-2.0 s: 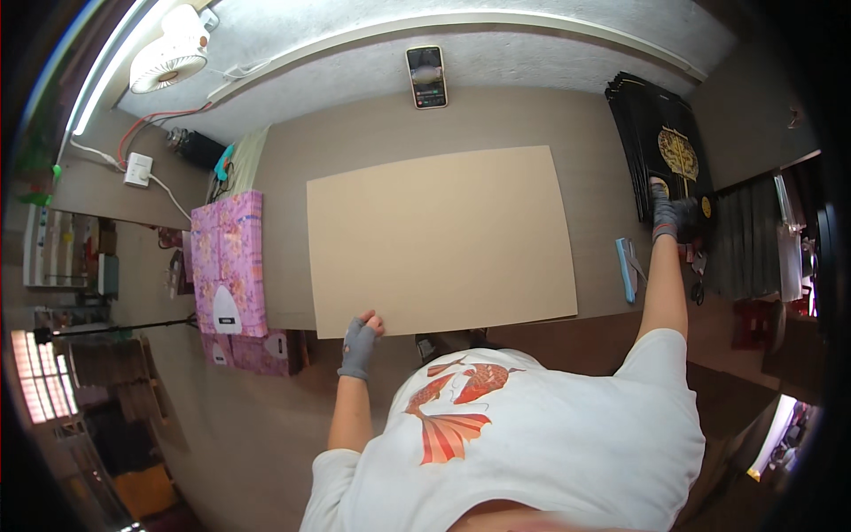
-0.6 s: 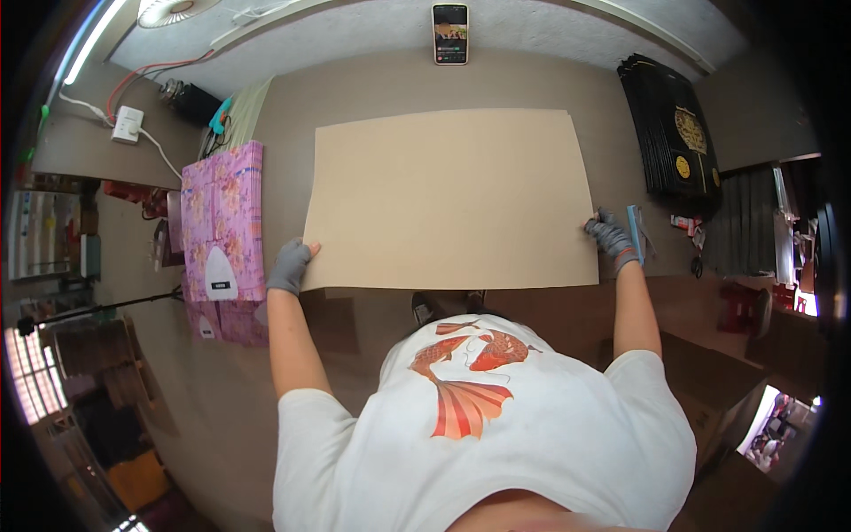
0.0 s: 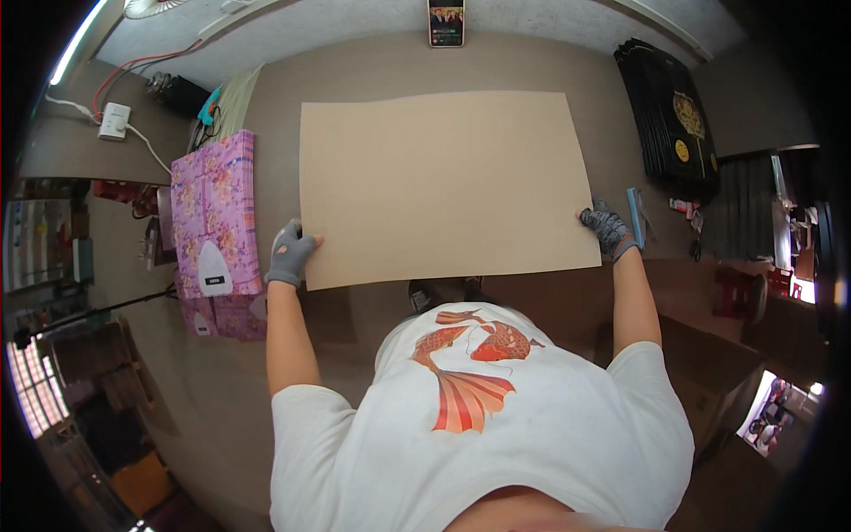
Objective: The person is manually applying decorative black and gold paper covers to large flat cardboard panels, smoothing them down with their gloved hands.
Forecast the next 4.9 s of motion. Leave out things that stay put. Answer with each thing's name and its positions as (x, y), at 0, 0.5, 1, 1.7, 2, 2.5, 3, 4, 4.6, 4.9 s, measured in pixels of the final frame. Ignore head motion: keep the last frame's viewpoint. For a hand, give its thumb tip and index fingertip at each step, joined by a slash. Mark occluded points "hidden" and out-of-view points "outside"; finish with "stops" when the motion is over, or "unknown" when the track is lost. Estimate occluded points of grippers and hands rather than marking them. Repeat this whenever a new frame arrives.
black and gold paper cover with tan back: (447, 186) (486, 183) (494, 185) (488, 185) (490, 185) (445, 194) (441, 188) (441, 180) (439, 188) (439, 188)
left hand: (316, 238)/(310, 222) (443, 240)/(440, 182) (433, 251)/(436, 182) unknown
right hand: (577, 208)/(578, 199) (585, 199)/(586, 184) (589, 187)/(588, 175) (590, 188)/(593, 181) (592, 188)/(597, 181) (477, 217)/(485, 170) (452, 213)/(453, 183) (450, 220)/(456, 180) (474, 66)/(488, 51) (470, 157)/(471, 122)

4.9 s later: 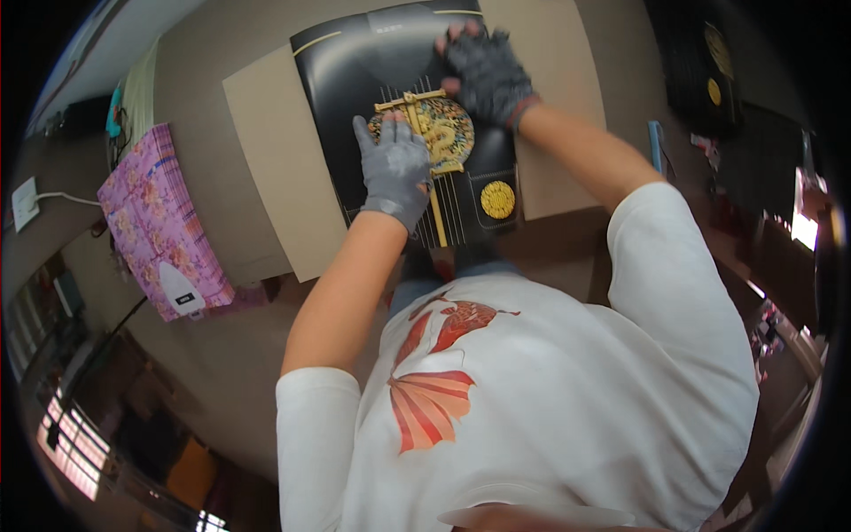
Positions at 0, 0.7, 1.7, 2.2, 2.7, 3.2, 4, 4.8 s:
left hand: (415, 176)/(408, 132) (414, 192)/(410, 126) (401, 271)/(388, 217) (400, 202)/(372, 165) (392, 130)/(349, 85) (386, 98)/(336, 58) (349, 41)/outside (392, 259)/(376, 224)
right hand: (449, 83)/(445, 38) (432, 173)/(433, 131) (434, 170)/(430, 130) (429, 157)/(424, 125) (425, 153)/(421, 123) (424, 148)/(413, 109) (423, 156)/(410, 116) (422, 140)/(416, 104)

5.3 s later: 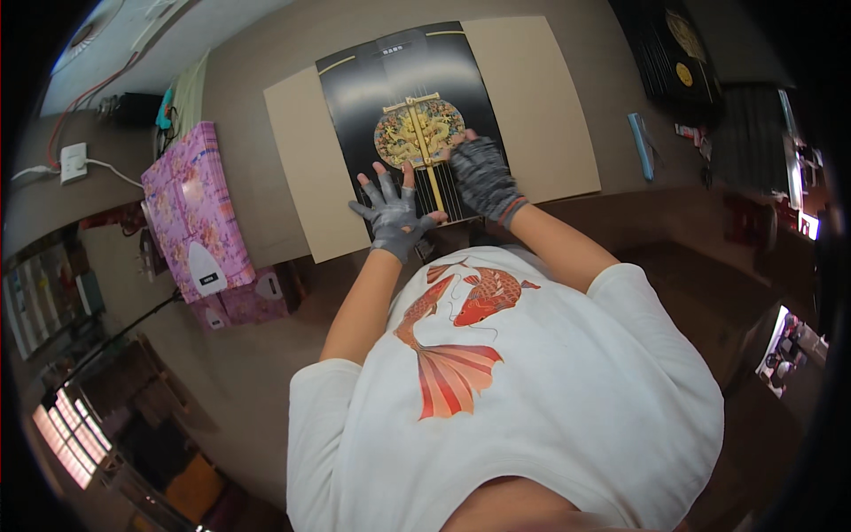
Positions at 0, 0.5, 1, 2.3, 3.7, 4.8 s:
black and gold paper cover with tan back: (412, 128) (415, 129) (418, 123) (423, 134) (472, 117) (675, 40)
black and gold paper cover with tan back: (535, 106) (535, 106) (535, 106) (535, 106) (535, 106) (433, 127)
left hand: (445, 220)/(403, 165) (442, 174)/(390, 135) (443, 186)/(413, 142) (371, 231)/(370, 228) (419, 173)/(418, 178) (367, 185)/(300, 187)
right hand: (459, 180)/(445, 154) (471, 148)/(472, 118) (436, 25)/(438, 5) (533, 196)/(533, 185) (515, 190)/(509, 199) (631, 52)/(633, 44)

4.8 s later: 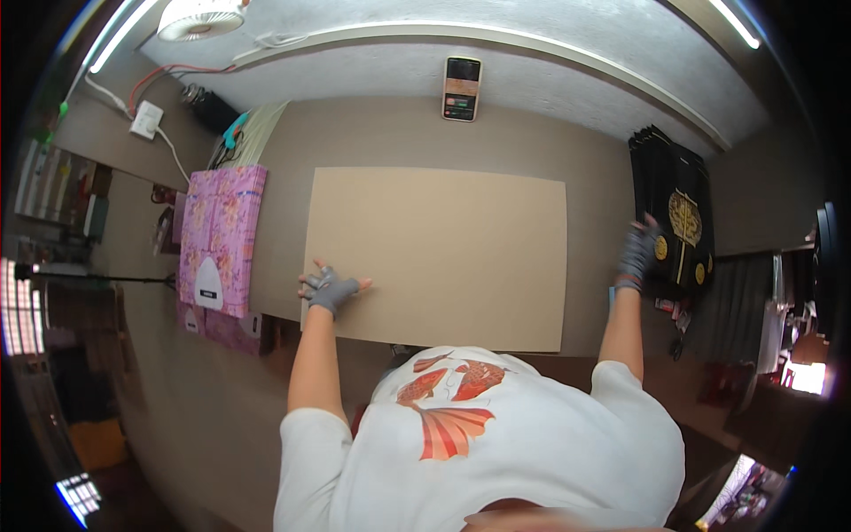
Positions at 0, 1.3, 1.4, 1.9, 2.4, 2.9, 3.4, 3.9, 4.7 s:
left hand: (367, 284)/(313, 259) (380, 289)/(317, 261) (378, 287)/(316, 259) (380, 289)/(320, 256) (377, 292)/(325, 255) (352, 276)/(303, 255) (347, 277)/(299, 257) stops
right hand: (636, 223)/(640, 215) (534, 280)/(557, 247) (543, 287)/(570, 257) (547, 301)/(578, 277) (548, 300)/(579, 278) (546, 300)/(577, 276) (544, 301)/(576, 271) (544, 303)/(558, 252) (516, 202)/(515, 167)

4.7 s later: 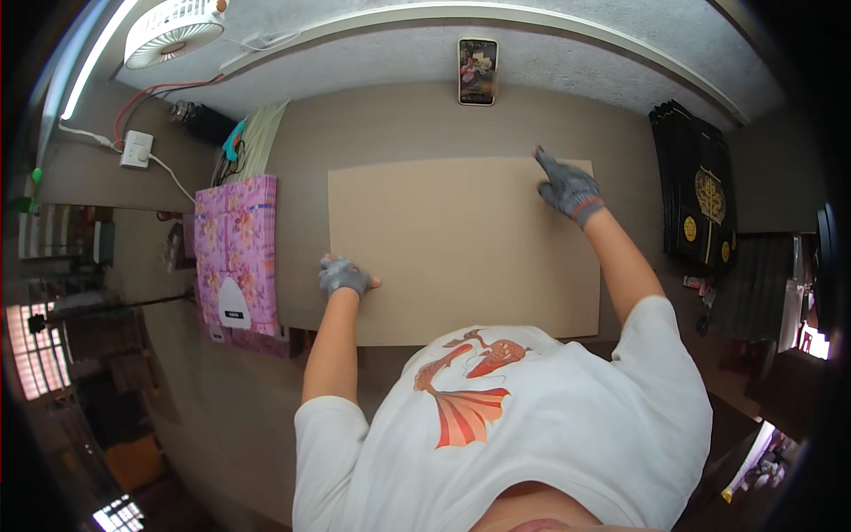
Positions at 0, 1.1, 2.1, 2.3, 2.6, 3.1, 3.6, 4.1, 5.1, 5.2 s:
black and gold paper cover with tan back: (463, 247) (462, 247) (464, 246) (463, 245) (464, 249) (474, 254) (493, 243) (493, 246) (456, 256) (456, 255)
left hand: (377, 283)/(336, 261) (378, 285)/(333, 261) (341, 300)/(338, 293) (340, 298)/(343, 296) (337, 296)/(340, 297) (375, 304)/(360, 260) (455, 292)/(445, 232) (435, 312)/(441, 235) unknown
right hand: (543, 188)/(539, 150) (499, 203)/(497, 162) (506, 279)/(508, 247) (543, 271)/(564, 241) (613, 282)/(606, 280) (592, 293)/(607, 262) (587, 282)/(603, 261) (588, 270)/(605, 253) (463, 308)/(471, 253) (461, 301)/(471, 255)

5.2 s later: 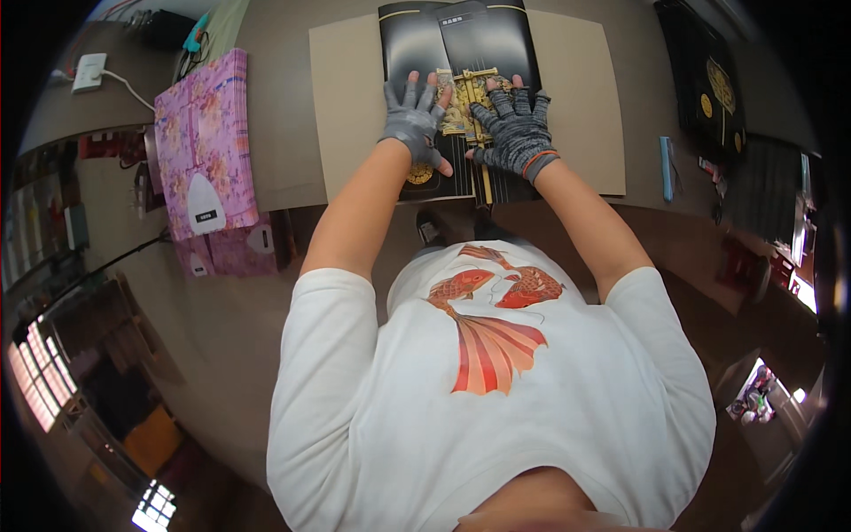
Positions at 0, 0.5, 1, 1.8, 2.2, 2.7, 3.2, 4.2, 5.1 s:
right hand: (473, 152)/(479, 104) (468, 120)/(474, 79) (465, 129)/(472, 89) (464, 129)/(473, 88) unknown

